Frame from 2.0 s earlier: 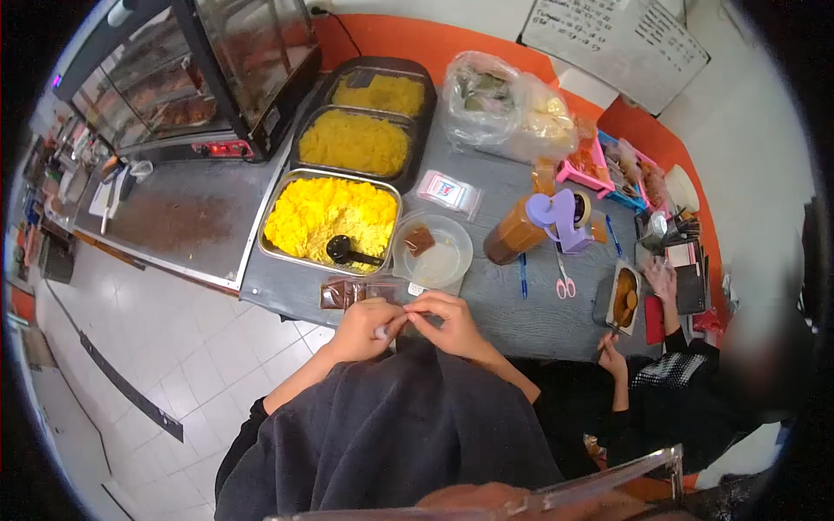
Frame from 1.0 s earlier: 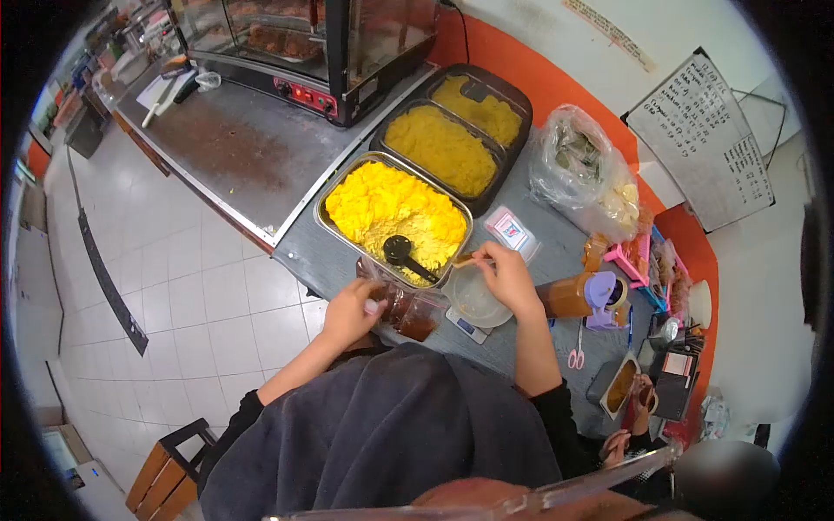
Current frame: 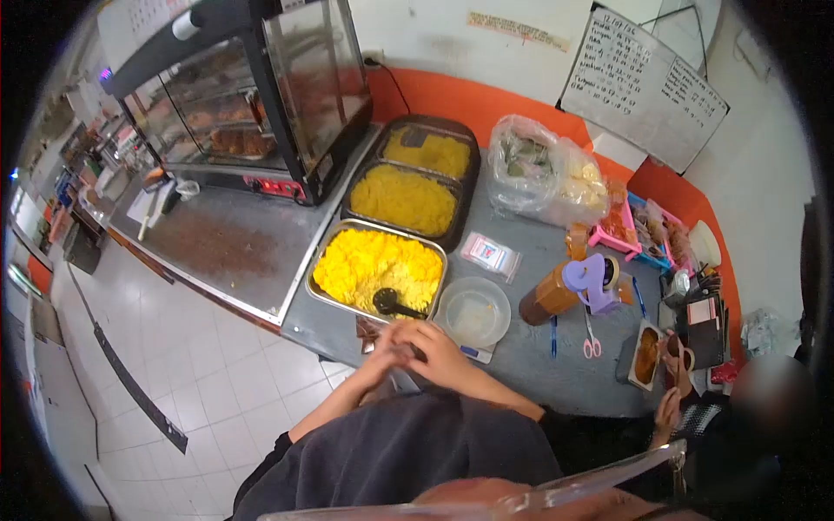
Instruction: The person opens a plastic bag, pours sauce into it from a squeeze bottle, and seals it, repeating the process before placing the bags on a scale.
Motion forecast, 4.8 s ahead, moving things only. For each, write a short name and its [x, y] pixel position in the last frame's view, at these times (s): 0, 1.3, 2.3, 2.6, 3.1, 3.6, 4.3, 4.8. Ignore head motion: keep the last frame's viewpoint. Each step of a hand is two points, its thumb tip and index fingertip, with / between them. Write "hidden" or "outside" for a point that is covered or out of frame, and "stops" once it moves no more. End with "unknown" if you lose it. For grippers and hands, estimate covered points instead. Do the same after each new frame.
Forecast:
sauce squeeze bottle with purple cap: [553, 293] [553, 293] [553, 293] [553, 293] [553, 293] [553, 293] [567, 280] [601, 267]
small clear zip bag: hidden [498, 335] [498, 353] [491, 350] [487, 349] [477, 351] [476, 313] [483, 312]
bunch of empty clear bags: hidden [462, 378] hidden hidden hidden hidden [472, 349] [478, 352]
left hand: [403, 354]/[405, 322] [494, 351]/[501, 342] [514, 360]/[511, 358] [501, 355]/[499, 353] [489, 356]/[484, 347] [481, 366]/[500, 341] [492, 338]/[503, 294] [505, 326]/[508, 282]
right hand: [406, 352]/[400, 333] [524, 345]/[529, 344] [509, 365]/[512, 363] [507, 362]/[509, 360] [504, 368]/[511, 355] [487, 363]/[493, 347] [562, 287]/[587, 262] [587, 284]/[584, 269]

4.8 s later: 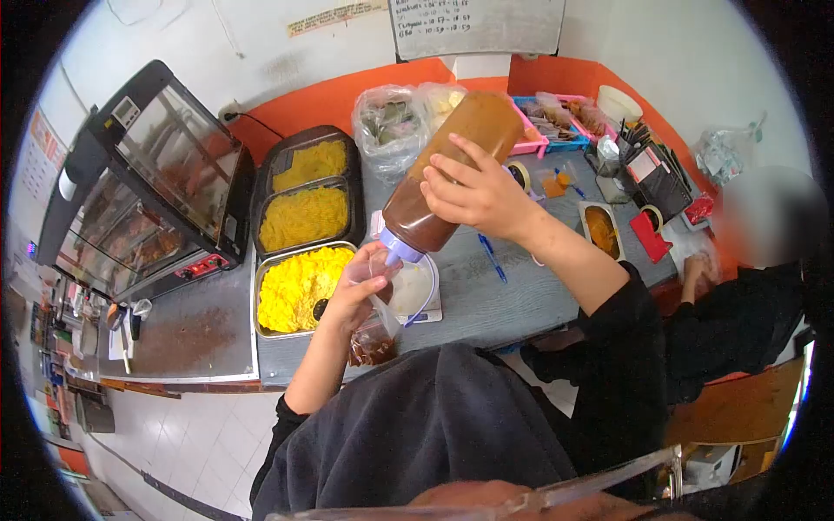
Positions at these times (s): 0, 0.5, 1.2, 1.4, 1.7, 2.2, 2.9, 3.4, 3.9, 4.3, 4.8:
sauce squeeze bottle with purple cap: [446, 178] [457, 191] [467, 229] [467, 229] [467, 229] [467, 229] [467, 229] [447, 221] [452, 187] [453, 180] [458, 221]
small clear zip bag: [379, 279] [391, 279] [422, 275] stops
small clear zip bag: hidden hidden hidden hidden [406, 275] [423, 301] [408, 292] [389, 293] [390, 286] [391, 283] [392, 276]
left hand: [387, 282]/[384, 241] [383, 275]/[386, 238] [421, 273]/[416, 243] [416, 283]/[433, 258] [387, 269]/[382, 259] [410, 291]/[404, 294] [417, 307]/[410, 269] [397, 300]/[398, 268] [390, 283]/[387, 246] [386, 280]/[386, 242] [410, 290]/[392, 256]
right hand: [445, 202]/[429, 192] [456, 202]/[438, 183] [457, 271]/[477, 244] [422, 278]/[418, 269] [434, 272]/[435, 266] [431, 286]/[437, 287] [453, 269]/[477, 248] [453, 228]/[441, 203] [450, 211]/[437, 204] [450, 202]/[430, 190] [440, 240]/[466, 202]

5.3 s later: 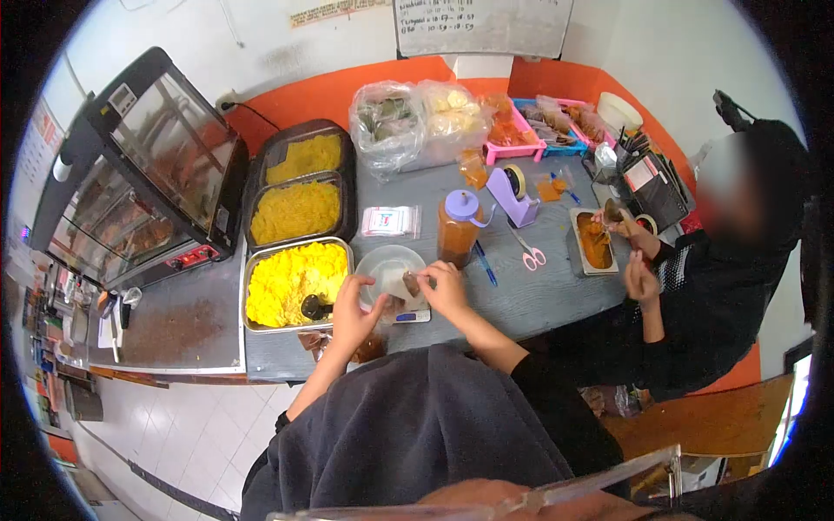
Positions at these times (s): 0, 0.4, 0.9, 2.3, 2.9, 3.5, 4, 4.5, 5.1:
small clear zip bag: [412, 283] [409, 287] [405, 303] [359, 345] hidden hidden hidden hidden hidden
small clear zip bag: [387, 298] hidden hidden [374, 303] [398, 320] [355, 364] [348, 342] hidden hidden
small clear zip bag: hidden hidden hidden hidden hidden hidden hidden [397, 312] [428, 316]
left hand: [387, 299]/[370, 284] [404, 291]/[402, 292] [386, 296]/[389, 297] [359, 317]/[342, 301] [380, 314]/[382, 314] [336, 364]/[333, 365] [315, 350]/[296, 335] [395, 333]/[399, 300] [426, 314]/[422, 315]
right hand: [414, 278]/[422, 273] [410, 289]/[408, 279] [418, 289]/[408, 286] [386, 297]/[383, 294] [409, 304]/[400, 309] [356, 353]/[384, 347] [357, 342]/[371, 342] [408, 311]/[405, 303] [431, 318]/[433, 318]

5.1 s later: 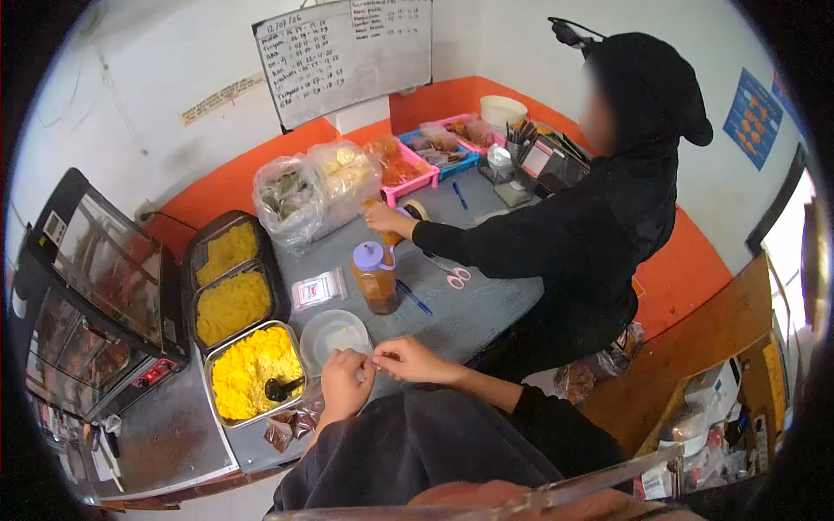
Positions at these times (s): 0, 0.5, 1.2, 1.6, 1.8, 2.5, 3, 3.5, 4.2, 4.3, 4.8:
sauce squeeze bottle with purple cap: [375, 277] [375, 277] [368, 274] [329, 281] [316, 271] [333, 279] [368, 281] stops
small clear zip bag: [371, 365] [353, 366] [322, 364] [306, 364] [304, 364] [311, 366] [352, 332] [350, 347] [355, 337] stops
bunch of empty clear bags: hidden hidden hidden [314, 404] [313, 408] [315, 403] [326, 395] [337, 388] hidden hidden hidden
left hand: [368, 363]/[365, 366] [359, 366]/[355, 370] [330, 375]/[309, 343] [306, 372]/[289, 333] [298, 373]/[286, 331] [299, 356]/[290, 320] [363, 343]/[341, 311] [341, 357]/[341, 321] [327, 347]/[315, 340] [349, 351]/[341, 347] [330, 358]/[326, 360]
right hand: [375, 365]/[377, 364] [367, 364]/[353, 353] [357, 298]/[372, 258] [335, 289]/[314, 283] [323, 288]/[304, 286] [342, 282]/[317, 272] [373, 301]/[393, 262] [343, 337]/[336, 327] [346, 344]/[349, 338] [349, 351]/[350, 348] [353, 346]/[354, 341]

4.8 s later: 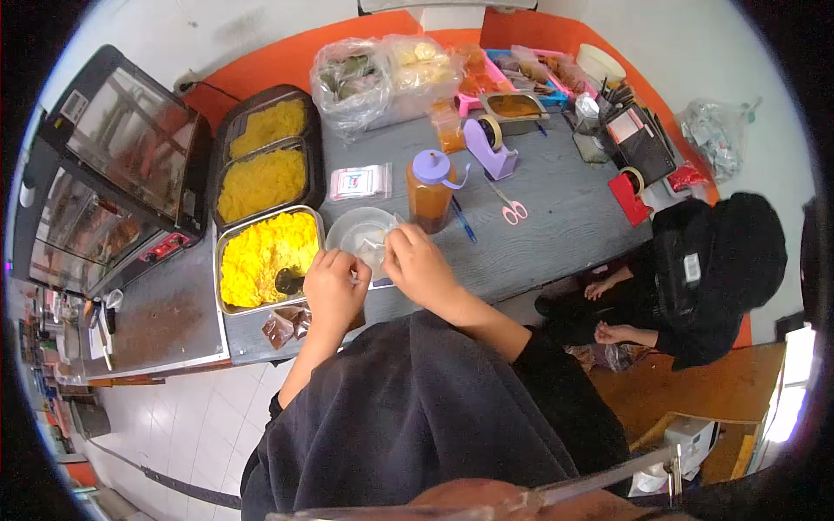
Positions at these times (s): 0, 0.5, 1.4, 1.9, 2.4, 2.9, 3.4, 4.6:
sauce squeeze bottle with purple cap: [430, 190] [430, 190] [353, 152] [376, 147] [432, 181] stops
small clear zip bag: [391, 245] [391, 245] [391, 245] [391, 245] [391, 245] [383, 243] [378, 278] [308, 311]
small clear zip bag: [373, 258] [365, 267] [310, 281] [323, 266] [359, 255] [361, 263] hidden [361, 267]
bunch of empty clear bags: hidden hidden [306, 309] [323, 299] hidden hidden hidden hidden
left hand: [357, 265]/[353, 266] [367, 281]/[360, 247] [313, 268]/[299, 214] [326, 254]/[315, 199] [369, 268]/[357, 253] [368, 267]/[355, 249] [365, 275]/[364, 272] [286, 302]/[289, 307]
right hand: [388, 257]/[391, 251] [392, 260]/[401, 237] [352, 173]/[335, 172] [378, 165]/[352, 157] [416, 200]/[446, 161] [383, 244]/[379, 240] [385, 276]/[382, 266] [385, 248]/[398, 238]

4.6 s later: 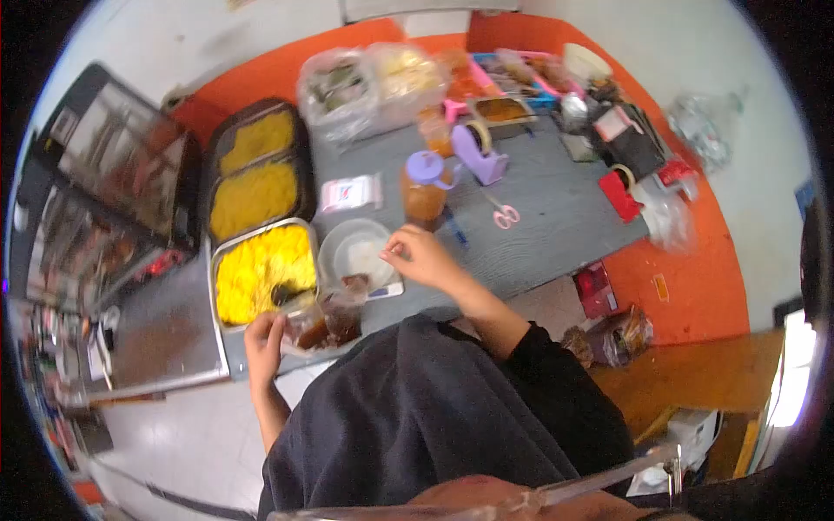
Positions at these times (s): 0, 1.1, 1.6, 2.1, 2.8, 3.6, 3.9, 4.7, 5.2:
sauce squeeze bottle with purple cap: [424, 189] [424, 189] [424, 189] [424, 189] [424, 189] [424, 189] [424, 189] [388, 179] [390, 177]
small clear zip bag: [356, 280] [363, 294] [357, 309] [334, 326] hidden hidden hidden hidden hidden
small clear zip bag: hidden hidden hidden [327, 292] [373, 301] [365, 291] [364, 290] [340, 292] [340, 300]
left hand: [282, 318]/[286, 323] [347, 288]/[350, 291] [347, 303]/[343, 302] [302, 311]/[280, 293] [380, 300]/[367, 298] [366, 297]/[359, 298] [372, 300]/[362, 273] [355, 296]/[351, 271] [344, 285]/[351, 262]
right hand: [378, 259]/[391, 249] [370, 275]/[362, 281] [353, 299]/[365, 295] [348, 298]/[360, 296] [375, 296]/[384, 286] [373, 298]/[367, 282] [384, 283]/[385, 261] [387, 200]/[365, 196] [388, 198]/[367, 188]

